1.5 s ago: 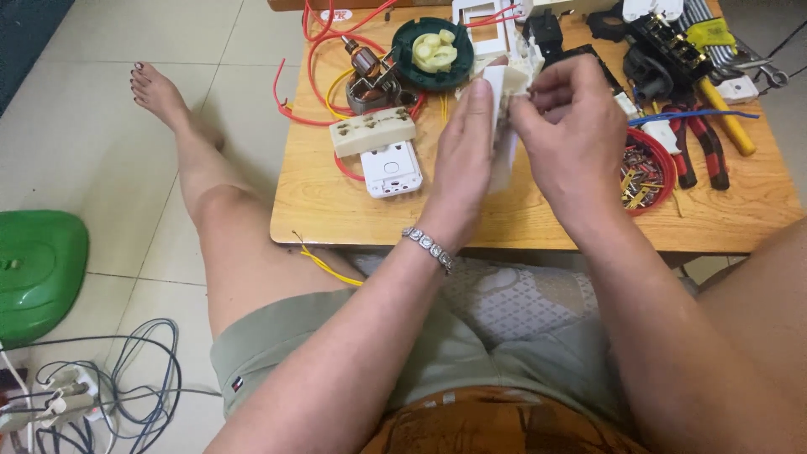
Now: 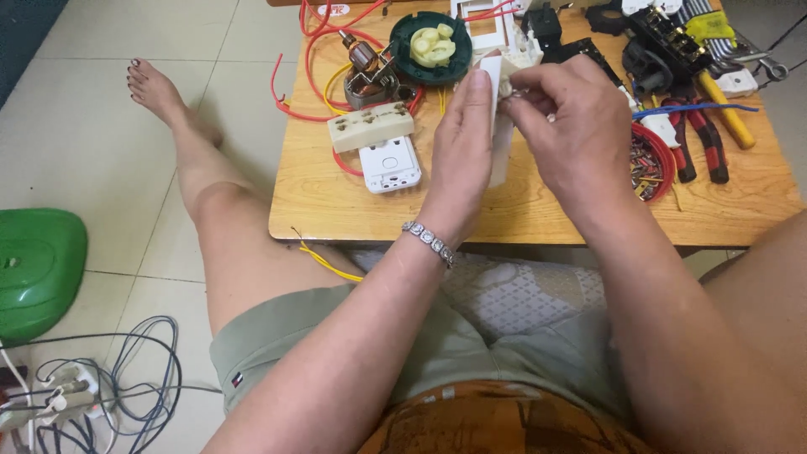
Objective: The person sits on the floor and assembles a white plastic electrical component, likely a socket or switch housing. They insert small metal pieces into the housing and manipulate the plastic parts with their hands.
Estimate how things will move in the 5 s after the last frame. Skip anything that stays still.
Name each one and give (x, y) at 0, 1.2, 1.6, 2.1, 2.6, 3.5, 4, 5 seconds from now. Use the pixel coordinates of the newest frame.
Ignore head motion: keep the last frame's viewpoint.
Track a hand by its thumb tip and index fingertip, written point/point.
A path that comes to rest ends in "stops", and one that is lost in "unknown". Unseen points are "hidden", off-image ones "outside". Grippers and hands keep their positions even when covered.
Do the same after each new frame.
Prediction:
white three-outlet socket cover: (497, 120) (498, 105) (467, 110) (508, 158) (490, 151) (498, 147) (503, 149) (505, 151)
small crumpled white wipe: (514, 92) hidden (526, 94) (521, 80) (502, 96) (539, 73) (541, 77) (543, 104)
left hand: (480, 84)/(488, 68) (483, 84)/(493, 65) (422, 74)/(467, 82) (498, 119)/(506, 114) (481, 109)/(488, 106) (515, 99)/(535, 117) (521, 117)/(534, 122) (522, 112)/(523, 140)
right hand: (513, 103)/(517, 83) (512, 132)/(520, 128) (542, 94)/(539, 95) (523, 95)/(523, 80) (511, 112)/(501, 88) (546, 80)/(535, 75) (552, 76)/(532, 83) (552, 87)/(547, 78)

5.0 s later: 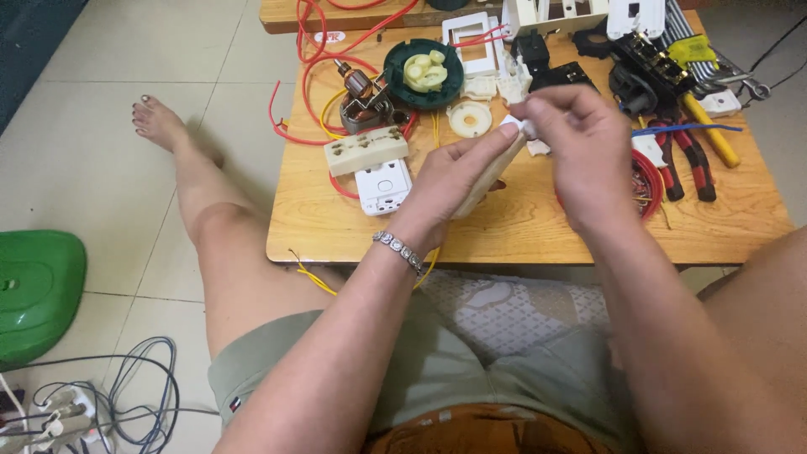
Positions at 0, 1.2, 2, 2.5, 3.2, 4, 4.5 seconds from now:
white three-outlet socket cover: (492, 170) (501, 150) (505, 147) (492, 143) (459, 131) (426, 113) (436, 119)
left hand: (507, 135)/(510, 158) (516, 124)/(504, 142) (514, 117)/(505, 137) (490, 101)/(498, 122) (419, 79)/(463, 94) (379, 81)/(447, 83) (403, 81)/(431, 62)
right hand: (535, 110)/(530, 101) (538, 101)/(492, 88) (544, 97)/(501, 86) (517, 100)/(519, 80) (511, 102)/(472, 96) (433, 163)/(428, 117) (418, 179)/(436, 102)

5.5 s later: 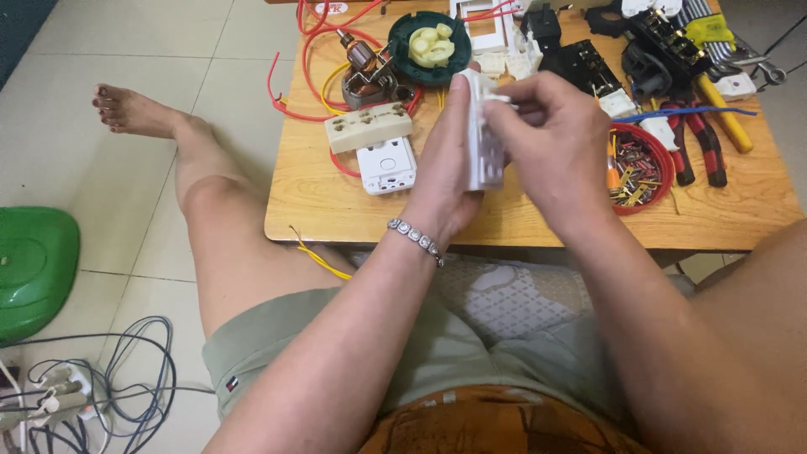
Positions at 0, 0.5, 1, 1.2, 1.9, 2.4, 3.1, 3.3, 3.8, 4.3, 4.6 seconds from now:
white three-outlet socket cover: (483, 130) (484, 136) (497, 142) (500, 148) (499, 149) (463, 130) (458, 116) (458, 116) (468, 123) (487, 132) (489, 136)
small crumpled white wipe: (499, 98) (504, 101) (530, 87) (530, 85) (529, 90) (474, 131) (476, 130) (482, 130) (500, 111) (527, 93) (532, 75)
left hand: (457, 81)/(484, 65) (454, 88)/(481, 66) (482, 89)/(506, 69) (495, 96)/(512, 76) (496, 95)/(514, 76) (431, 85)/(468, 91) (425, 70)/(471, 77) (424, 71)/(469, 75) (432, 73)/(466, 51) (454, 80)/(505, 70) (459, 80)/(515, 74)
right hand: (492, 112)/(497, 100) (502, 111)/(504, 105) (531, 89)/(533, 94) (531, 89)/(531, 90) (531, 93)/(528, 97) (481, 142)/(468, 127) (479, 139)/(479, 129) (486, 139)/(490, 124) (504, 122)/(506, 109) (529, 103)/(533, 83) (536, 83)/(541, 67)

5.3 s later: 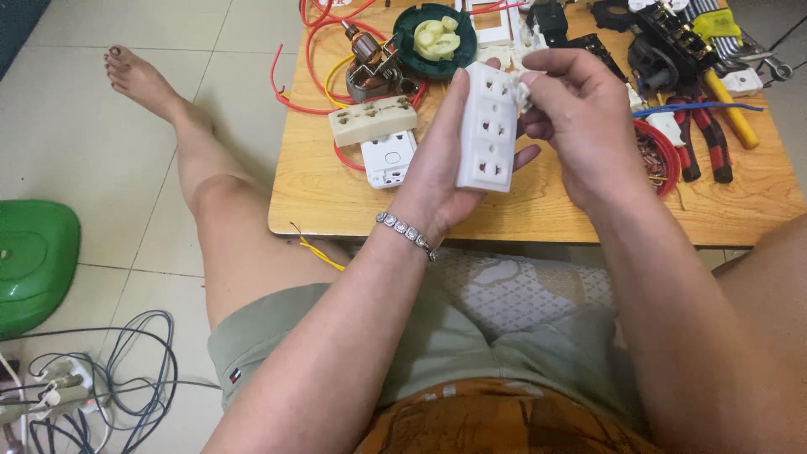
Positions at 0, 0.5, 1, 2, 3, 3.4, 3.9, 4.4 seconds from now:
white three-outlet socket cover: (488, 129) (495, 132) (502, 129) (451, 117) (420, 109) (415, 104) (421, 108) (469, 128)
small crumpled white wipe: (525, 86) (528, 79) (520, 87) (471, 125) (447, 137) (459, 131) (449, 138) (482, 107)
left hand: (460, 75)/(503, 65) (468, 76)/(514, 68) (475, 83)/(504, 96) (426, 79)/(445, 90) (370, 77)/(407, 86) (370, 74)/(409, 81) (373, 86)/(425, 86) (427, 85)/(461, 93)
right hand: (531, 81)/(524, 65) (539, 80)/(531, 77) (534, 85)/(529, 81) (463, 135)/(470, 125) (437, 146)/(444, 132) (450, 142)/(456, 128) (438, 145)/(441, 130) (473, 117)/(479, 104)

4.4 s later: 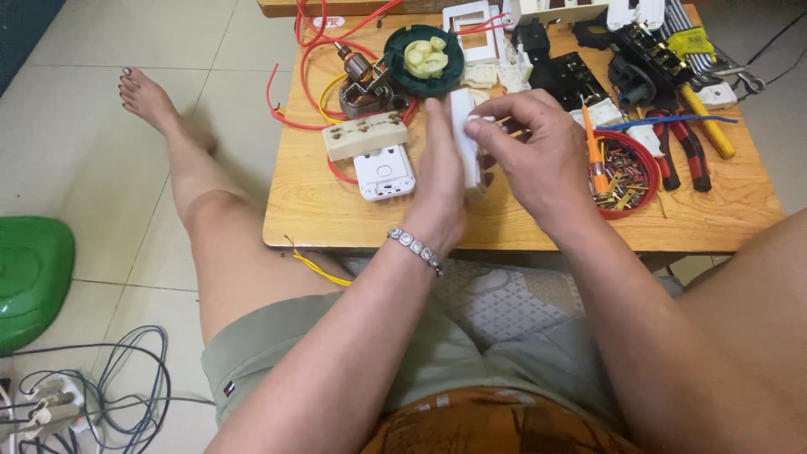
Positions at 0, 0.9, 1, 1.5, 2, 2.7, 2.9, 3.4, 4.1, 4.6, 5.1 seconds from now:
white three-outlet socket cover: (467, 139) (504, 152) (504, 152) (478, 135) (421, 118) (414, 108) (414, 117) (428, 122) (443, 127) (450, 133) (465, 142)
small crumpled white wipe: (479, 120) (522, 99) (519, 97) (486, 131) (455, 163) (447, 139) (451, 134) (455, 128) (466, 125) hidden hidden
left hand: (426, 98)/(459, 105) (504, 119)/(504, 102) (504, 121)/(484, 95) (493, 100)/(467, 85) (407, 89)/(398, 67) (379, 82)/(386, 77) (378, 84)/(389, 79) (386, 99)/(417, 94) (401, 92)/(417, 94) (421, 93)/(432, 102) (443, 105)/(463, 114)
right hand: (471, 129)/(476, 116) (527, 95)/(518, 104) (523, 96)/(517, 101) (501, 114)/(501, 124) (458, 151)/(455, 168) (446, 145)/(455, 144) (453, 141)/(459, 142) (460, 135)/(464, 135) (469, 129)/(476, 132) (459, 127)/(465, 126) (464, 120)/(473, 118)

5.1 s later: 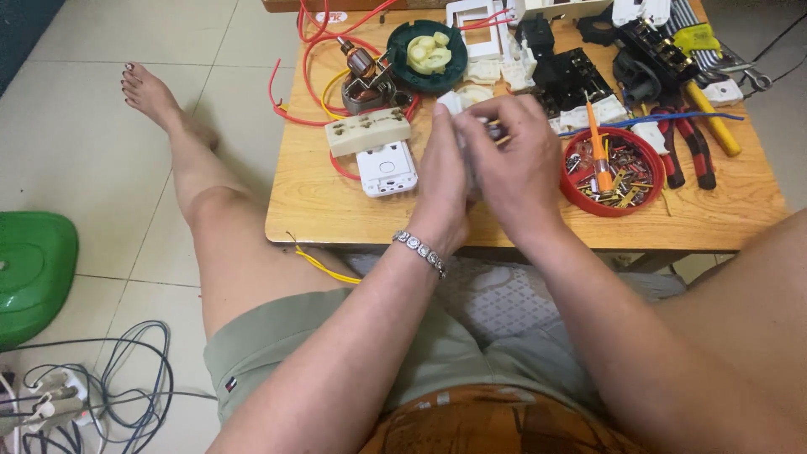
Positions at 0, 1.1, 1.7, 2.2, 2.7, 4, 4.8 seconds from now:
white three-outlet socket cover: (460, 141) (468, 141) (461, 144) (496, 152) (487, 151) (478, 146) (466, 138)
small crumpled white wipe: hidden hidden hidden (525, 69) (493, 98) (504, 113) (487, 124)
left hand: (438, 104)/(458, 113) (444, 108)/(474, 121) (426, 107)/(468, 112) (484, 113)/(511, 117) (475, 111)/(492, 115) (447, 112)/(476, 135) (422, 99)/(465, 112)
right hand: (459, 119)/(468, 117) (468, 122)/(472, 117) (450, 132)/(454, 124) (537, 70)/(556, 52) (507, 98)/(497, 85) (509, 105)/(509, 99) (486, 126)/(487, 117)

